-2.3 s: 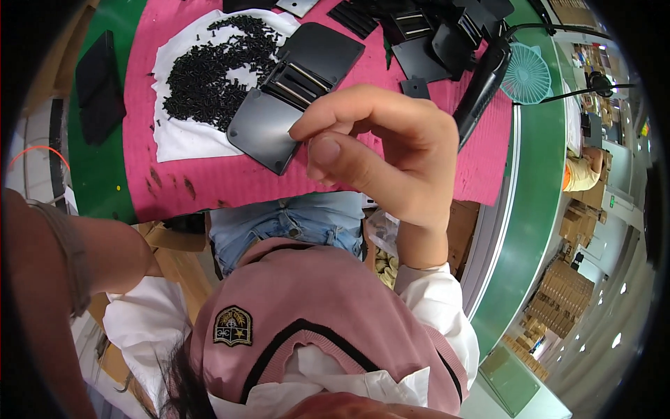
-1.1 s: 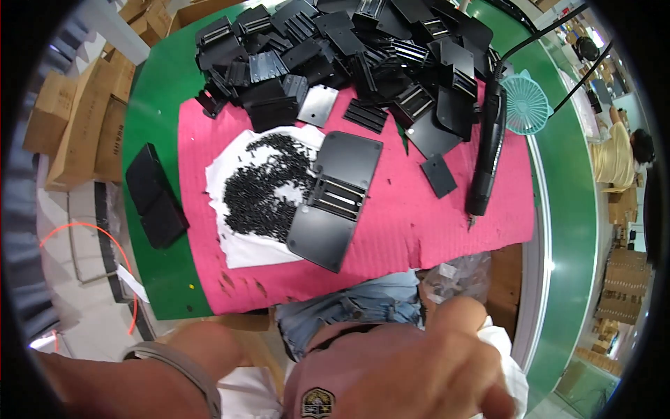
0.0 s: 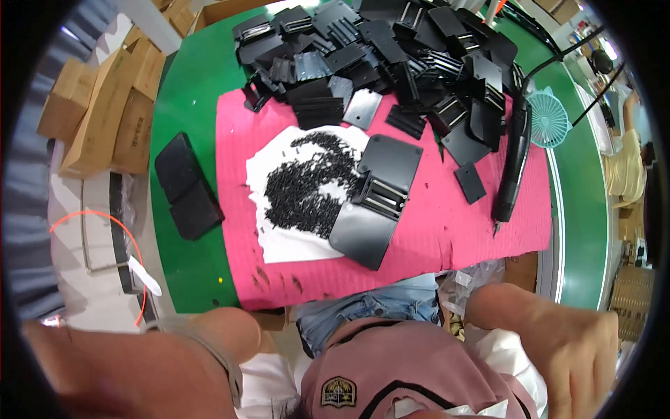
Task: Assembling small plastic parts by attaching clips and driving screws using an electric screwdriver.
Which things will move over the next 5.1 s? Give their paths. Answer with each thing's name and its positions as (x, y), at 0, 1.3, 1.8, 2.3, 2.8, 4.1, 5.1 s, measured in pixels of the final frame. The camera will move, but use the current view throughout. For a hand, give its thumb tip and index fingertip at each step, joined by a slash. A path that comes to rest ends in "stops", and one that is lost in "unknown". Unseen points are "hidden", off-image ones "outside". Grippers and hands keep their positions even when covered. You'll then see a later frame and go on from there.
black plastic base with two wings: (377, 199) (378, 201) (385, 203) (396, 205) (409, 200) stops
small black cover clip: (470, 183) (398, 204) (408, 208) (405, 198) (416, 197) (416, 197) (417, 203)
black electric screwdriver: (514, 159) (514, 159) (514, 159) (514, 159) (514, 159) (538, 175) (562, 173)
left hand: (105, 387)/(93, 332) (368, 176)/(354, 162) (388, 204)/(384, 174) (394, 202)/(394, 175) (307, 164)/(296, 156) (402, 219)/(401, 210) (402, 196)/(377, 172)

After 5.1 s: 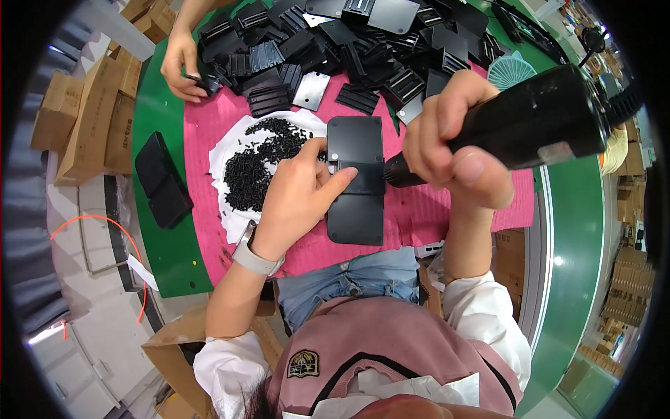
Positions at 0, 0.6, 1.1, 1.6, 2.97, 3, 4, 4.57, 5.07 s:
black plastic base with two wings: (355, 180) (353, 180) (352, 183) (352, 183) (352, 183) (354, 183) (361, 187) (374, 178) (349, 229)
small black cover clip: (362, 179) (362, 181) (348, 183) (348, 183) (348, 183) (352, 182) (360, 187) (375, 180) hidden
black electric screwdriver: (502, 128) (482, 160) (494, 148) (483, 138) (475, 123) (476, 125) (436, 114) (437, 115) (468, 119)
left hand: (351, 174)/(328, 153) (349, 177)/(324, 163) (264, 151)/(256, 150) (285, 142)/(293, 148) (335, 177)/(326, 151) (330, 171)/(319, 147) (343, 183)/(334, 172) (360, 207)/(355, 152) (317, 229)/(303, 210)
right hand: (462, 161)/(447, 111) (378, 194)/(407, 155) (546, 184)/(492, 114) (585, 139)/(515, 66) (526, 122)/(469, 66) (511, 141)/(454, 78) (340, 171)/(356, 130) (424, 113)/(436, 72) (346, 244)/(320, 191)

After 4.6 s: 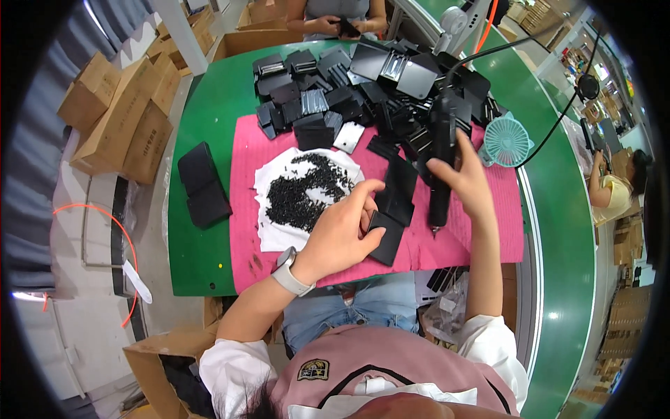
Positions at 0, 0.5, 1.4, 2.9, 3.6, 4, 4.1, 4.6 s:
black plastic base with two wings: (392, 209) (376, 239) (138, 362) hidden hidden hidden hidden hidden
black electric screwdriver: (443, 162) (467, 166) stops
black plastic base with two wings: hidden hidden hidden (306, 174) (319, 175) (326, 179) (324, 180) (373, 212)
small black cover clip: hidden hidden hidden (340, 144) (335, 155) (337, 176) (335, 177) (377, 208)
left hand: (379, 230)/(380, 186) (356, 231)/(353, 210) (134, 368)/(134, 358) (287, 156)/(298, 146) (299, 157)/(309, 150) (309, 161)/(321, 155) (310, 161)/(320, 153) (321, 182)/(311, 162)
right hand: (434, 160)/(444, 129) (371, 252)/(357, 207) (355, 250)/(348, 236) (353, 147)/(340, 139) (352, 172)/(348, 150) (354, 189)/(345, 168) (353, 191)/(344, 168) (391, 224)/(390, 207)

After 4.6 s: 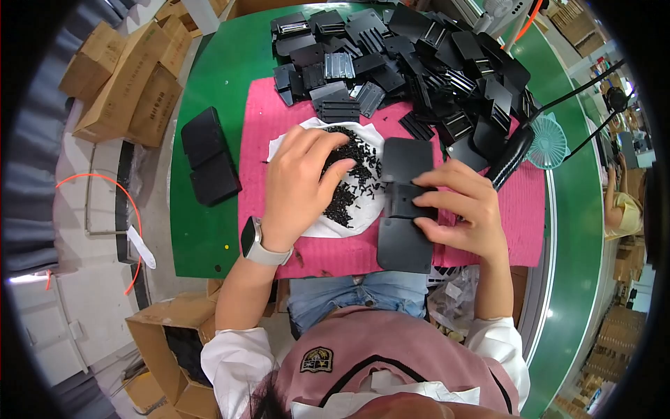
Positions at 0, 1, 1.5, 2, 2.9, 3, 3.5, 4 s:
black electric screwdriver: (508, 160) (493, 157) (532, 144) (515, 164) (534, 187) (531, 186) (518, 185) (520, 196)
left hand: (350, 163)/(340, 139) (333, 148)/(329, 145) (348, 154)/(351, 156) (386, 192)/(387, 191) (399, 209)/(386, 180) (402, 210)/(390, 185) (401, 207)/(389, 189) (400, 209)/(389, 192)
right hand: (424, 221)/(427, 203) (494, 144)/(508, 139) (592, 141)/(533, 62) (585, 184)/(552, 117) (506, 235)/(480, 163) (491, 228)/(473, 169) (460, 232)/(453, 183) (456, 242)/(457, 184)

